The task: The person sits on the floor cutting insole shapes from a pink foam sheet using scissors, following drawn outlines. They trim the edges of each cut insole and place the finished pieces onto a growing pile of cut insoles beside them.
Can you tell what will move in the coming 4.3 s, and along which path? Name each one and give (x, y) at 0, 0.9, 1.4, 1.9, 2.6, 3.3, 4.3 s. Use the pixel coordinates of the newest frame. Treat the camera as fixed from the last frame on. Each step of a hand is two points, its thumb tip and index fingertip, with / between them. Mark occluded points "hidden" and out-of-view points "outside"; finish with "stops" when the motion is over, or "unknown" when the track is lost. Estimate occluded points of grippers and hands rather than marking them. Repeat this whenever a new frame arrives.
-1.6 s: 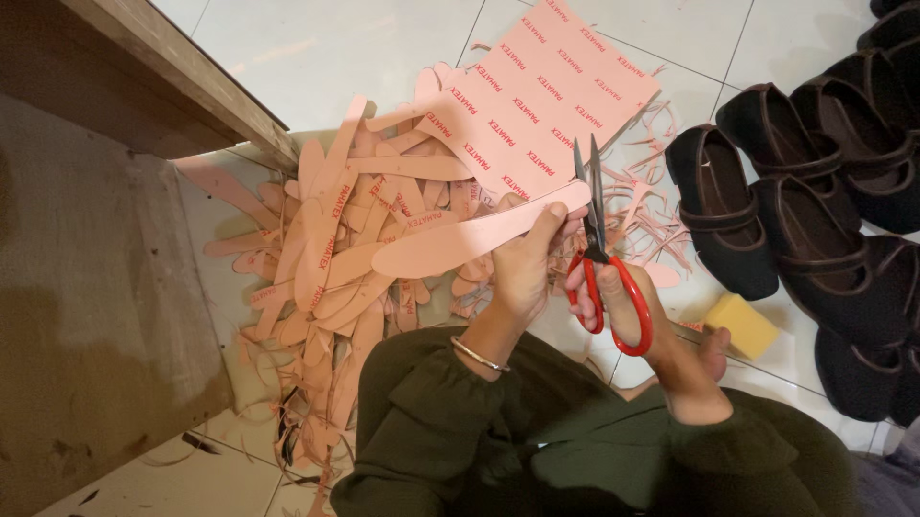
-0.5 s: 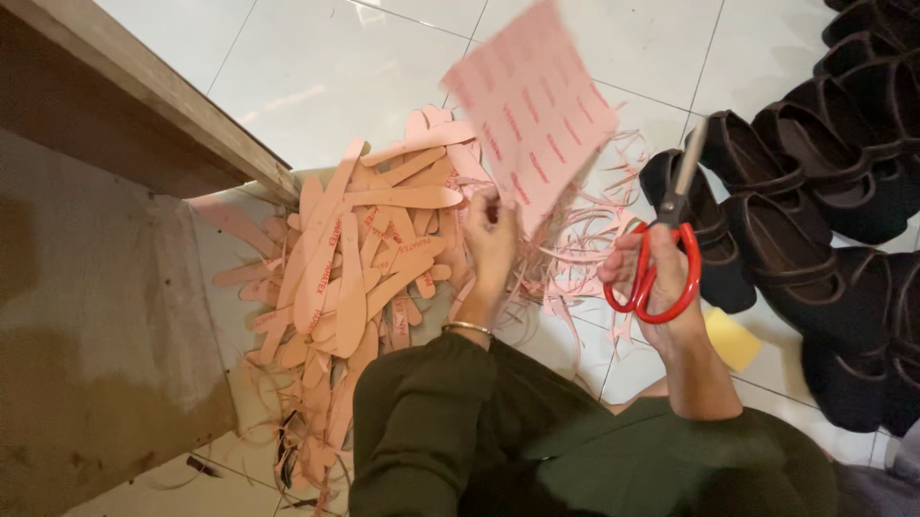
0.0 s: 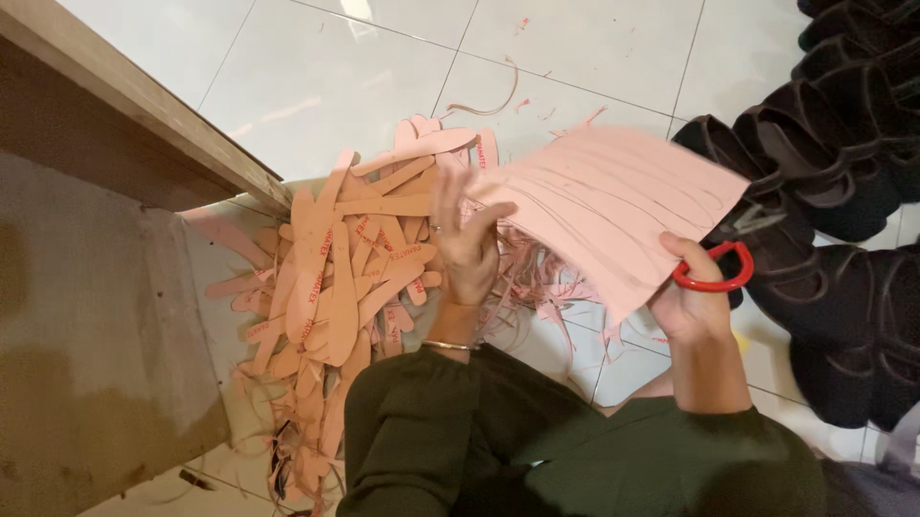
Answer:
red-handled scissors: (726, 238) (740, 254) (685, 271) (742, 237) (558, 294) (577, 278) (591, 286)
pink foam sheet with drawn outlines: (618, 208) (689, 128) (682, 147) (651, 143) (448, 84) (503, 109) (528, 104)
left hand: (486, 220)/(507, 204) (525, 236)/(528, 226) (520, 254)/(522, 222) (556, 260)/(544, 212) (454, 209)/(424, 188) (509, 224)/(490, 215) (506, 227)/(497, 214)
right hand: (666, 234)/(651, 210) (646, 242)/(692, 202) (607, 261)/(645, 242) (657, 250)/(675, 206) (539, 323)/(542, 291) (560, 303)/(557, 288) (576, 304)/(581, 316)

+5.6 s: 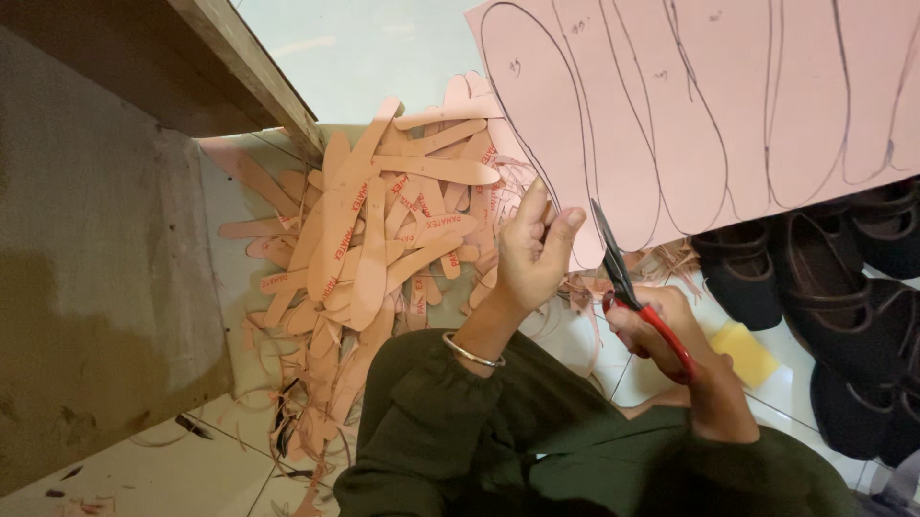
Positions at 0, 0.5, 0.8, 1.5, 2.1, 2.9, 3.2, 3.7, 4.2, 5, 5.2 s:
red-handled scissors: (622, 284) (625, 284) (620, 280) (601, 299) (620, 302) (645, 320) (641, 316) (613, 304) (679, 315) (618, 300) (614, 302)
pink foam sheet with drawn outlines: (712, 101) (730, 110) (692, 114) (645, 138) (678, 145) (691, 145) (708, 145) (641, 126) (602, 133) (673, 172) (676, 176)
left hand: (576, 210)/(569, 186) (593, 218)/(587, 183) (577, 218)/(569, 179) (534, 203)/(534, 181) (564, 214)/(565, 218) (565, 199)/(574, 198) (562, 201)/(577, 199) (519, 179)/(522, 163) (507, 184)/(506, 161) (562, 219)/(576, 225) (560, 221)/(572, 228)
right hand: (611, 311)/(625, 331) (602, 305)/(600, 316) (598, 301)/(603, 320) (585, 319)/(594, 339) (604, 339)/(621, 363) (611, 308)/(610, 322) (614, 321)/(619, 334) (598, 322)/(586, 313) (710, 358)/(675, 327) (639, 325)/(618, 308) (620, 310)/(582, 326)

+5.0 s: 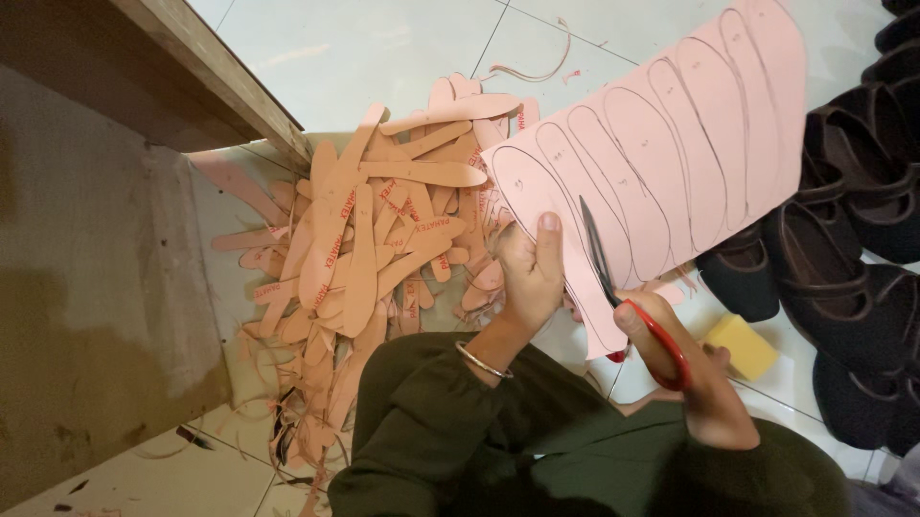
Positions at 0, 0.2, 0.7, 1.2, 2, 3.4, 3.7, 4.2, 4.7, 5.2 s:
red-handled scissors: (612, 296) (609, 298) (602, 303) (621, 296) (623, 296) (633, 296) stops
pink foam sheet with drawn outlines: (661, 165) (663, 169) (667, 180) (699, 182) (714, 189) (753, 192) (715, 191) (741, 195) (755, 206) (753, 204)
pink foam insole with pen outline: hidden hidden hidden hidden hidden (599, 300) (606, 314) (602, 316) (600, 330) (599, 328)
left hand: (552, 217)/(567, 223) (550, 220)/(563, 226) (546, 219)/(559, 228) (575, 232)/(579, 250) (589, 237)/(595, 256) (590, 243)/(590, 274) (604, 253)/(604, 277) stops
right hand: (633, 321)/(614, 304) (614, 306)/(579, 323) (600, 314)/(595, 339) (619, 304)/(608, 324) (626, 315)/(622, 302) (627, 311)/(629, 329) (622, 305)/(608, 305) (632, 306)/(621, 322) (628, 317)/(615, 305) (629, 318)/(622, 316)

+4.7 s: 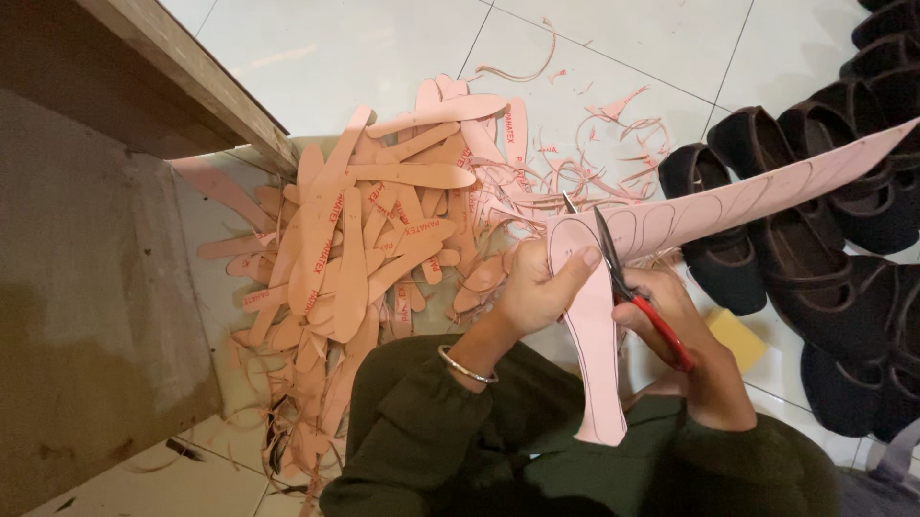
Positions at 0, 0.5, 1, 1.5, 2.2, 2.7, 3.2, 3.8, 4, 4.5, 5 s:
red-handled scissors: (621, 287) (623, 286) (628, 288) (631, 289) (627, 287) (629, 290) (648, 269) (738, 232) (724, 244) (617, 262) (599, 271)
pink foam sheet with drawn outlines: (740, 201) (739, 199) (742, 209) (749, 232) (744, 248) (745, 250) (622, 149) stops
pink foam insole with pen outline: (592, 327) (591, 326) (594, 335) (590, 344) (572, 348) (566, 347) (569, 330) (592, 257) (590, 192) (476, 219) (484, 234)
left hand: (592, 255)/(593, 278) (592, 256)/(592, 281) (601, 264)/(602, 278) (608, 275)/(609, 289) (596, 287)/(597, 298) (600, 288)/(602, 297) (595, 269)/(593, 281) (587, 260)/(618, 260) (614, 284)/(620, 226) (568, 224)/(571, 192) (582, 230)/(573, 200)
right hand: (619, 315)/(607, 303) (621, 315)/(614, 313) (622, 319)/(621, 303) (631, 321)/(623, 302) (634, 327)/(639, 320) (626, 321)/(623, 330) (643, 289)/(631, 305) (700, 241)/(674, 253) (681, 247)/(651, 258) (603, 290)/(592, 280) (587, 305)/(579, 297)

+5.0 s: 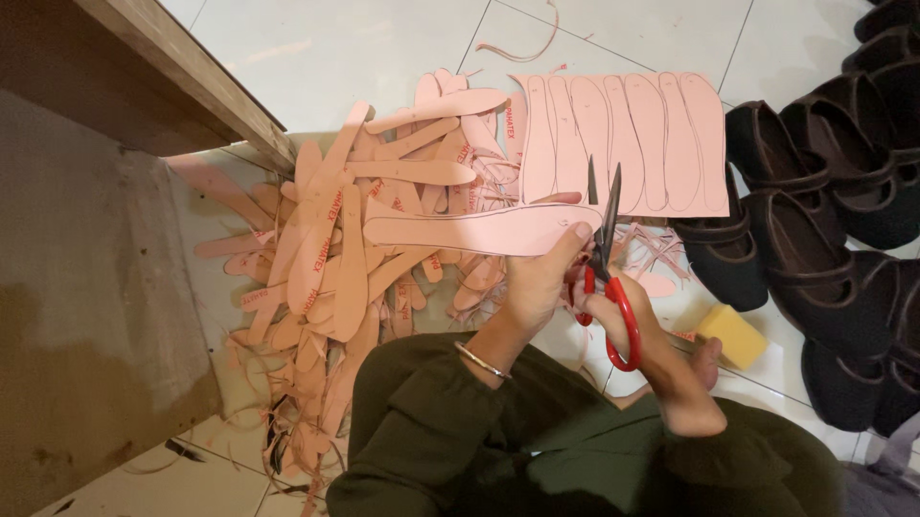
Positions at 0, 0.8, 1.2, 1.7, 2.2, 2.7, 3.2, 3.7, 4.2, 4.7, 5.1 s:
red-handled scissors: (599, 267) (605, 271) (614, 275) (615, 278) (608, 272) (611, 277) (611, 279) (607, 281) (609, 286) (602, 284) (613, 285)
pink foam insole with pen outline: (484, 231) (482, 240) (479, 220) (489, 200) (496, 184) (503, 172) (533, 169) (531, 168) (554, 181) (543, 180) (561, 197)
left hand: (583, 227)/(574, 196) (580, 231)/(573, 205) (575, 231)/(571, 218) (584, 243)/(585, 245) (572, 218)/(575, 219) (578, 229)/(580, 238) (586, 245)/(584, 256) (578, 234)/(577, 249) (583, 237)/(586, 251) (558, 212)/(565, 213) (573, 232)/(576, 227)
right hand: (587, 301)/(579, 294) (595, 290)/(582, 300) (601, 298)/(597, 305) (601, 301)/(595, 305) (595, 291)/(589, 307) (596, 294)/(590, 302) (592, 301)/(576, 293) (588, 297)/(582, 308) (592, 303)/(594, 311) (582, 294)/(579, 310) (589, 289)/(594, 307)

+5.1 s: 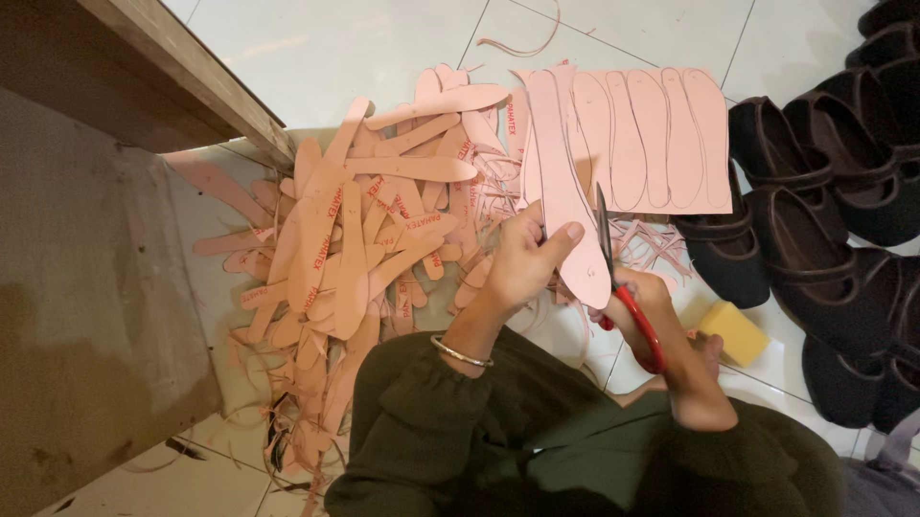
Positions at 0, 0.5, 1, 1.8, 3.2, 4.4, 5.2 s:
red-handled scissors: (614, 281) (607, 283) (614, 284) (617, 276) (608, 264) (586, 223) (594, 232)
pink foam insole with pen outline: (562, 194) (552, 199) (565, 212) (576, 233) (588, 264) (596, 277) (603, 300)
left hand: (575, 229)/(577, 224) (560, 209)/(568, 206) (576, 228)/(585, 227) (576, 226)/(588, 231) (573, 224)/(580, 243) (570, 222)/(571, 240) (578, 229)/(578, 243)
right hand: (590, 286)/(594, 304) (586, 296)/(587, 310) (596, 287)/(584, 303) (596, 293)/(582, 295) (592, 272)/(574, 280) (576, 288)/(569, 285) (600, 304)/(591, 293)

